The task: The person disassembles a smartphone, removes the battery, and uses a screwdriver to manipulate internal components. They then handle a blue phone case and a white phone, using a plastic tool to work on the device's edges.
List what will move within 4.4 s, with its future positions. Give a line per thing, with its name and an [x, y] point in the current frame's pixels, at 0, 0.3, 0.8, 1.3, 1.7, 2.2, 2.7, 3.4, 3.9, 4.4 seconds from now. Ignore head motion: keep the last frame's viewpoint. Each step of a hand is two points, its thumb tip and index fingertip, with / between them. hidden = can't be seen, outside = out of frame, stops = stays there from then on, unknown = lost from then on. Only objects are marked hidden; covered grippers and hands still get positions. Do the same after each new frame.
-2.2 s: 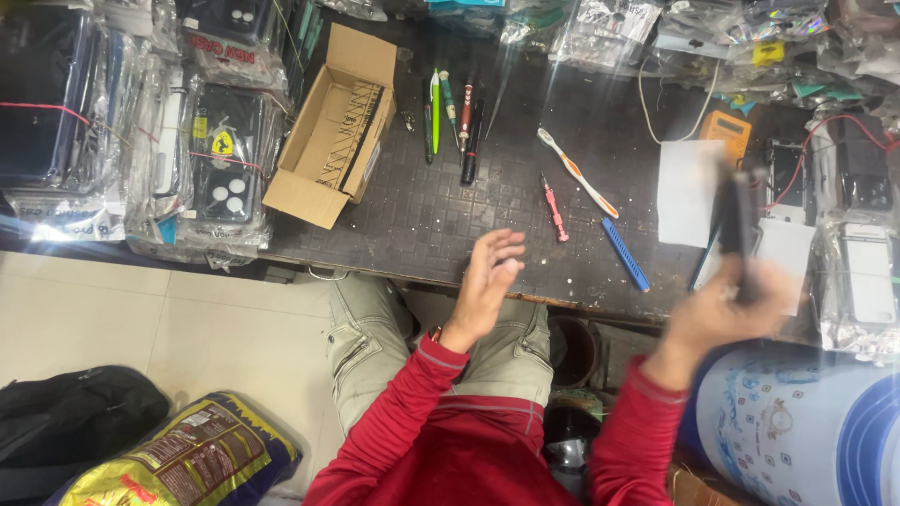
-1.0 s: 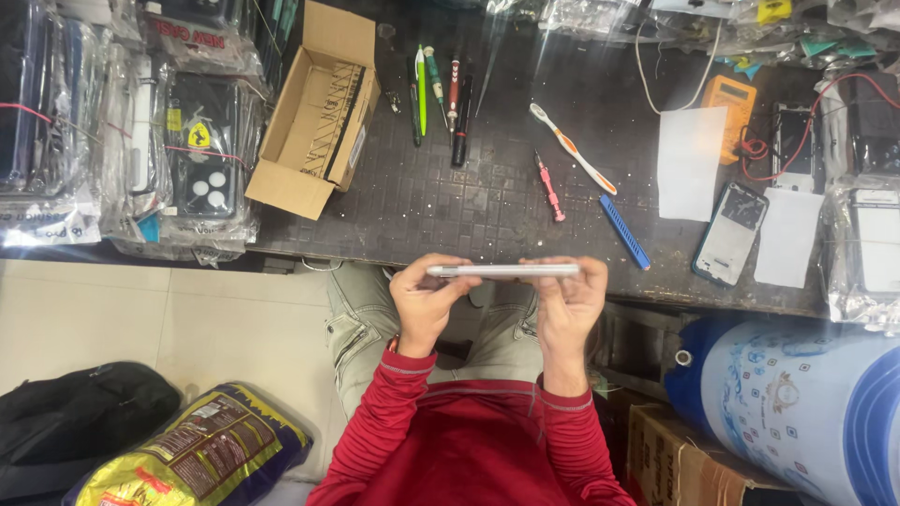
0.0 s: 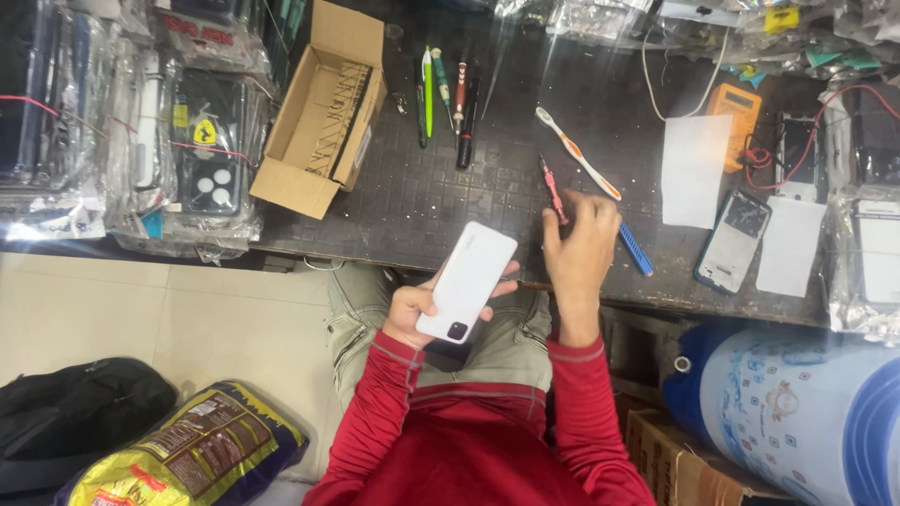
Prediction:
white smartphone: [465, 282] [454, 272] [457, 274] [456, 265] [458, 261] [458, 262] [481, 276] [483, 276] [491, 297] [480, 252]
pink screwdriver: [553, 190] [571, 172] [612, 154] stops
blue utility knife: [630, 243] [630, 243] [630, 243] [635, 252] [634, 268] [577, 281] [541, 276] [568, 267] [596, 279] [616, 278]
left hand: [431, 305]/[491, 241] [428, 253]/[483, 227] [430, 232]/[489, 223] [429, 222]/[487, 218] [431, 221]/[487, 214] [431, 220]/[489, 215] [459, 236]/[510, 225] [463, 236]/[509, 227] [466, 261]/[514, 245] [457, 211]/[488, 222]
right hand: [551, 215]/[564, 198] [574, 181]/[582, 177] [630, 169]/[655, 159] [639, 257]/[646, 254] [617, 281]/[625, 259] [582, 283]/[569, 280] [549, 282]/[543, 272] [578, 287]/[578, 258] [576, 268]/[571, 258] [625, 269]/[598, 251]

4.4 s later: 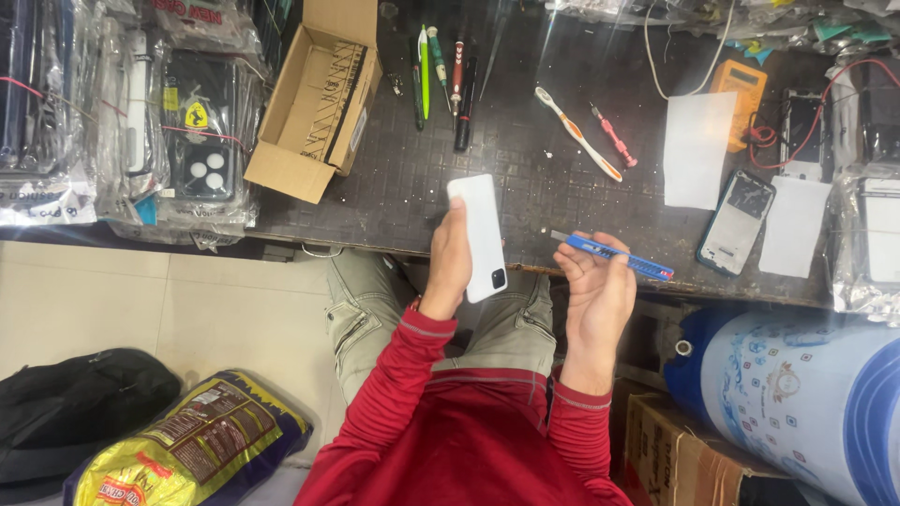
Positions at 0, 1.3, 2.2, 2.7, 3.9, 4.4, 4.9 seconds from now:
white smartphone: [480, 238] [533, 210] stops
blue utility knife: [616, 256] [646, 280] [640, 284] [642, 288] [618, 313] [566, 307] hidden
metal tweezers: [489, 69] [489, 69] [511, 65] [477, 94] [510, 286] [492, 289] [484, 274]
left hand: [456, 197]/[488, 207] [562, 241]/[565, 201] [502, 65]/[490, 57] [430, 82]/[443, 79] [519, 289]/[525, 280] [524, 292]/[520, 291] [460, 253]/[492, 253]
right hand: [626, 252]/[599, 235] [655, 276]/[635, 260] [649, 279]/[629, 264] [641, 281]/[631, 270] [602, 304]/[599, 295] [567, 314]/[599, 304] [552, 314]/[558, 307]

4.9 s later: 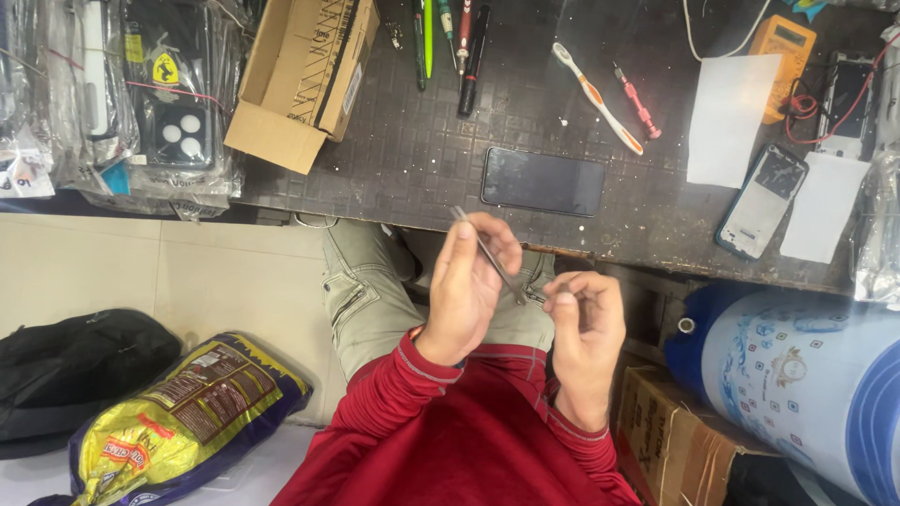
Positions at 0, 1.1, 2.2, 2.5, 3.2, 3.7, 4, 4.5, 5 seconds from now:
metal tweezers: [488, 253] [524, 281] [523, 267] [528, 275] [528, 283] [526, 303] [530, 288] [530, 300] [521, 299]
left hand: [462, 228]/[496, 229] [515, 287]/[527, 294] [519, 273]/[540, 252] [521, 275]/[536, 265] [520, 284]/[520, 297] [520, 298]/[511, 325] [524, 296]/[526, 291] [523, 305]/[522, 316] [509, 305]/[509, 334]
right hand: [556, 294]/[564, 287] [550, 285]/[560, 280] [543, 279]/[549, 268] [556, 275]/[560, 266] [553, 288]/[558, 276] [544, 301]/[545, 285] [544, 283]/[548, 275] [547, 305]/[545, 292] [539, 310]/[529, 295]

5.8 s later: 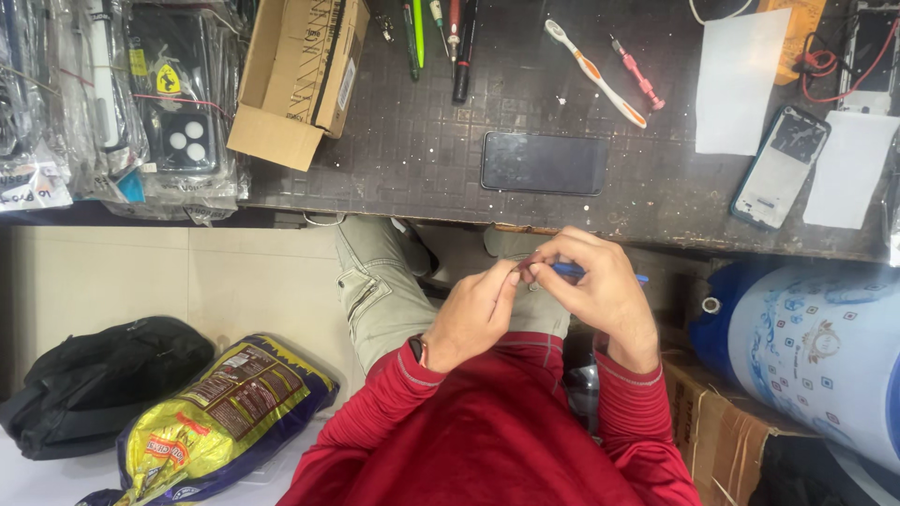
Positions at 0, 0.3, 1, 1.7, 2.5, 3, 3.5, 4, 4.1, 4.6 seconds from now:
blue utility knife: [577, 271] [575, 266] [563, 257] [563, 259] [566, 280] [563, 289] [551, 302] [541, 300] [539, 295] [533, 273]
metal tweezers: [522, 266] [523, 256] [525, 232] [515, 239] [493, 258] [506, 303] [490, 270] [477, 261] [473, 260] [466, 258]
left hand: [513, 278]/[521, 277] [508, 266]/[514, 258] [509, 231]/[514, 228] [507, 238]/[511, 255] [495, 262]/[499, 283] [500, 283]/[531, 319] [487, 272]/[491, 301] [477, 265]/[477, 293] [475, 263]/[477, 289] [492, 261]/[499, 259]
right hand: [536, 267]/[537, 261] [536, 253]/[544, 248] [533, 227]/[544, 237] [532, 242]/[538, 238] [540, 269]/[541, 248] [537, 265]/[539, 263] [546, 278]/[533, 255] [541, 277]/[514, 256] [534, 276]/[512, 256] [528, 271]/[503, 275]

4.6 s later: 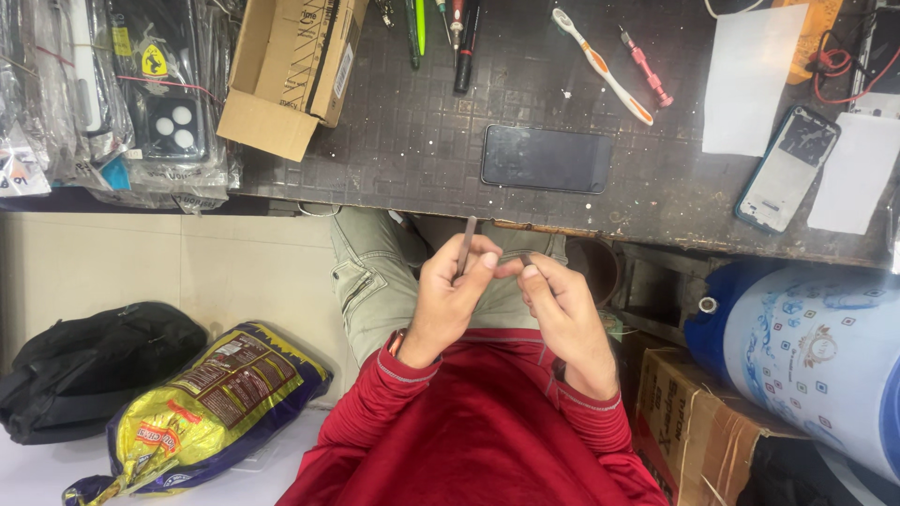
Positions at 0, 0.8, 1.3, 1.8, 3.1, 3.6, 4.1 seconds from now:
blue utility knife: [532, 270] [539, 249] [562, 262] [566, 262] [582, 260] [577, 248] hidden
metal tweezers: [464, 253] [476, 239] [492, 237] [494, 241] [502, 247] [500, 266] [502, 272]
left hand: [490, 257]/[497, 256] [475, 245]/[487, 254] [485, 243]/[512, 235] [489, 248]/[516, 231] [495, 254]/[511, 262] [491, 272]/[491, 304] [490, 274]/[491, 312]
right hand: [526, 268]/[501, 271] [536, 244]/[529, 244] [515, 248]/[519, 238] [514, 251]/[523, 243] [523, 245]/[530, 238] [519, 268]/[518, 259] [523, 265]/[520, 264]

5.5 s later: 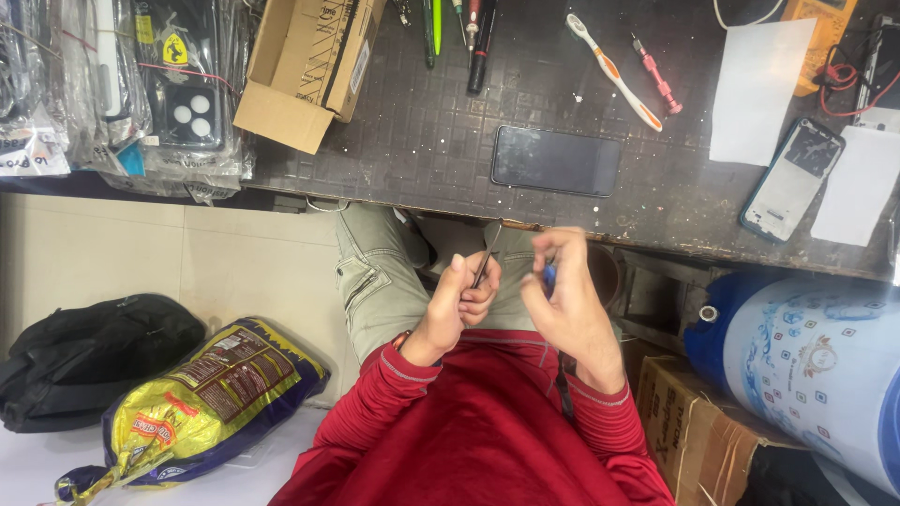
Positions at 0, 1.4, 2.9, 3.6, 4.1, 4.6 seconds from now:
blue utility knife: [550, 275] [534, 295] [558, 288] [572, 290] [595, 293] [596, 294]
metal tweezers: [485, 259] [484, 249] [499, 266] [509, 272] stops
left hand: [456, 254]/[490, 286] [478, 260]/[498, 279] [494, 267]/[510, 259] [502, 275]/[515, 280] [501, 275]/[515, 286] [503, 277]/[506, 297]
right hand: [535, 275]/[536, 247] [534, 299]/[523, 281] [524, 269]/[527, 266] [530, 270]/[534, 271] stops

